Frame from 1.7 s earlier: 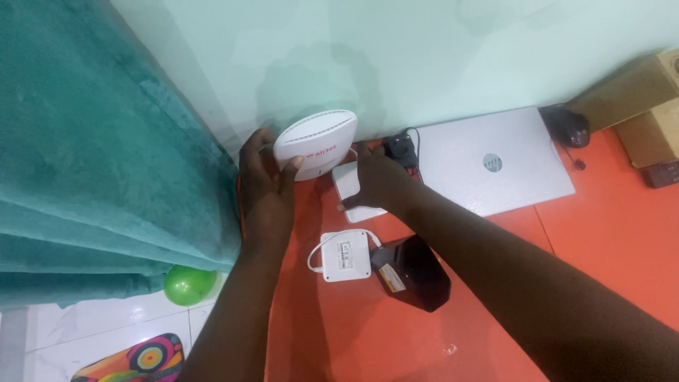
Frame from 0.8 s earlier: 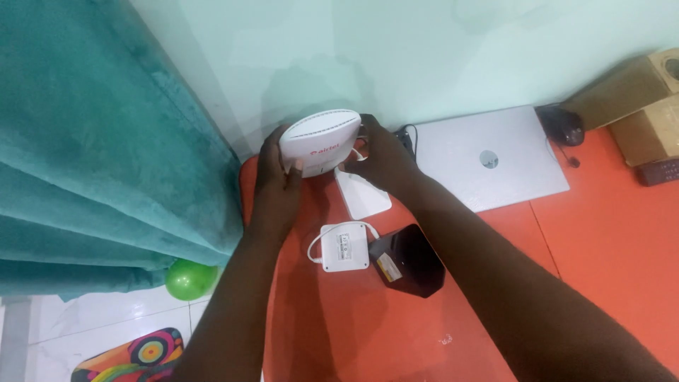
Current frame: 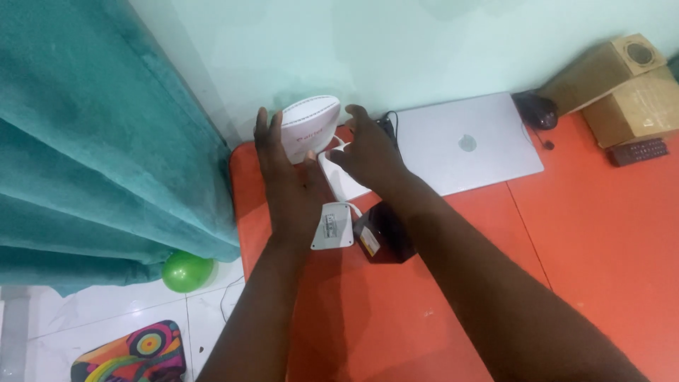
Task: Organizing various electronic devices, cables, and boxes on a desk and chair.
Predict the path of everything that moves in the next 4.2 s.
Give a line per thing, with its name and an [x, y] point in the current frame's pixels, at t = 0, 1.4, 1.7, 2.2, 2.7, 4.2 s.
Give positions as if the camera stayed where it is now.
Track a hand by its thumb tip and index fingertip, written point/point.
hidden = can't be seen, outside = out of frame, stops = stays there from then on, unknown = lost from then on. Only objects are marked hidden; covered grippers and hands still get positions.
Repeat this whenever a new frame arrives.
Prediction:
white square power pack: [333, 226] [269, 221] [271, 203] [269, 202] [256, 219] [263, 201]
black 5G router: [382, 236] [315, 212] [303, 212] [300, 211] [297, 206] [289, 183]
left hand: [308, 152]/[275, 112] [280, 241]/[249, 207] [281, 223]/[244, 193] [277, 233]/[248, 197] [283, 228]/[230, 197] [282, 219]/[247, 187]
right hand: [329, 156]/[351, 106] [315, 236]/[304, 194] [284, 214]/[307, 191] [289, 214]/[299, 185] [286, 215]/[295, 193] [256, 189]/[282, 161]

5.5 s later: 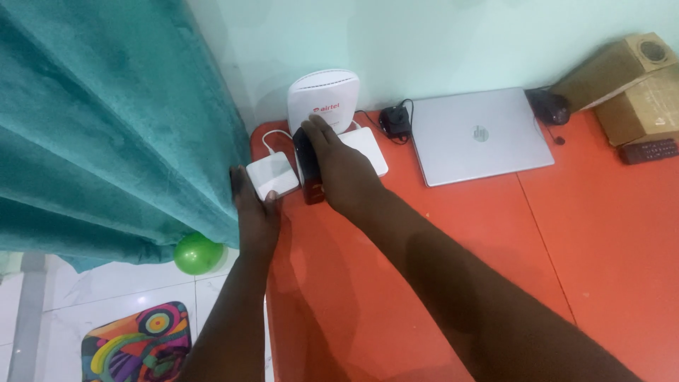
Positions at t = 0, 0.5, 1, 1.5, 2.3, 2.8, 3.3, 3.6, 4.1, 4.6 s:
white square power pack: [273, 175] [272, 174] [290, 173] [286, 180] [296, 181] [296, 181] [296, 181] [296, 181] hidden hidden
black 5G router: [309, 164] [307, 162] [323, 158] [323, 159] [332, 159] [368, 186] [368, 186] [368, 186] hidden hidden
left hand: [274, 190]/[240, 167] [270, 186]/[246, 173] [307, 197]/[275, 162] [304, 203]/[265, 167] [323, 156]/[315, 128] [393, 213]/[399, 175] [541, 355]/[563, 313] outside outside outside
right hand: [324, 174]/[310, 120] [314, 197]/[304, 121] [324, 184]/[332, 123] [319, 191]/[340, 120] [328, 176]/[327, 129] [398, 216]/[407, 169] [527, 346]/[564, 300] outside outside outside

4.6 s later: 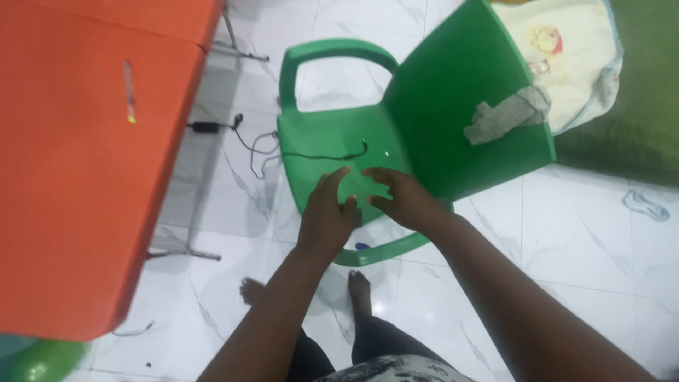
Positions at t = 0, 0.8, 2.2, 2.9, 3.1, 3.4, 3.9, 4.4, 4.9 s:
black power adapter with wrapped cord: [326, 210] [352, 177] [453, 12] outside outside outside outside outside outside
left hand: [354, 198]/[344, 169] [350, 180]/[332, 150] [446, 41]/outside outside outside outside outside outside outside
right hand: [369, 200]/[366, 174] [350, 192]/[365, 164] [447, 22]/outside outside outside outside outside outside outside

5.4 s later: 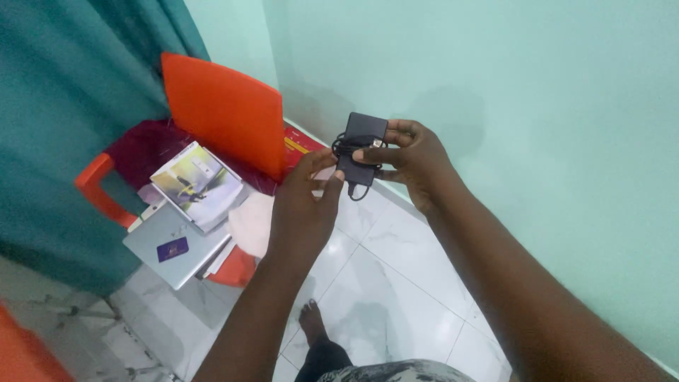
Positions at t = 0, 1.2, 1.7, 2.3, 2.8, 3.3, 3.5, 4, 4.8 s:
black power adapter with wrapped cord: [361, 150] [295, 63] [270, 65] [275, 69] [274, 82] [253, 64] [240, 52] [240, 52] hidden
left hand: [341, 174]/[331, 151] [277, 65]/[274, 68] [265, 59]/[272, 65] [277, 75]/[277, 77] [275, 89]/[277, 86] [255, 44]/[244, 38] [236, 14]/[227, 1] [216, 50]/[207, 34] [138, 173]/[128, 160]
right hand: [357, 156]/[387, 125] [296, 62]/[301, 49] [275, 62]/[272, 52] [279, 68]/[276, 64] [282, 84]/[271, 84] [267, 52]/[253, 36] [244, 28]/outside [237, 70]/[211, 47] [160, 182]/[137, 174]

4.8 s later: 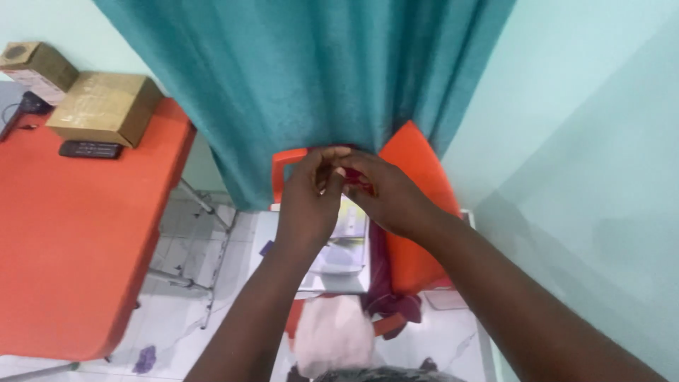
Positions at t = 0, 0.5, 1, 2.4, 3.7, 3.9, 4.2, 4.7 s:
white and yellow MTN router box: [345, 236] [345, 236] [332, 223] [259, 207] [113, 225] [85, 236] [6, 265] outside
left hand: [340, 170]/[345, 152] [302, 206]/[305, 188] [305, 216]/[303, 201] [204, 212]/[210, 179] [156, 257]/[83, 221] [136, 259]/[58, 226] [37, 281]/outside outside
right hand: [345, 189]/[337, 165] [321, 210]/[317, 190] [356, 200]/[359, 190] [283, 174]/[301, 163] [170, 195]/[167, 177] [107, 211]/[131, 197] outside/[1, 224] outside

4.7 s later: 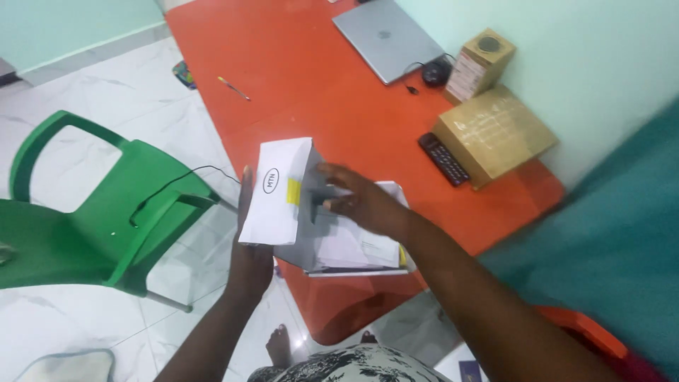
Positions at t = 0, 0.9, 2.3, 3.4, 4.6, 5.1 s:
white and yellow MTN router box: [334, 225] [344, 180] [365, 194] [366, 172] [366, 172] [355, 168]
stack of white papers: [358, 242] [367, 190] [374, 183] [450, 165] [453, 182] [430, 154]
left hand: [269, 227]/[259, 195] [289, 188]/[267, 140] [346, 190]/[342, 152] [435, 150]/[432, 149] [452, 182]/[432, 140] [398, 159]/[410, 131]
right hand: [326, 205]/[319, 169] [340, 218]/[338, 163] [384, 187]/[385, 152] [456, 170]/[491, 142] [465, 206]/[483, 170] [432, 151]/[438, 128]

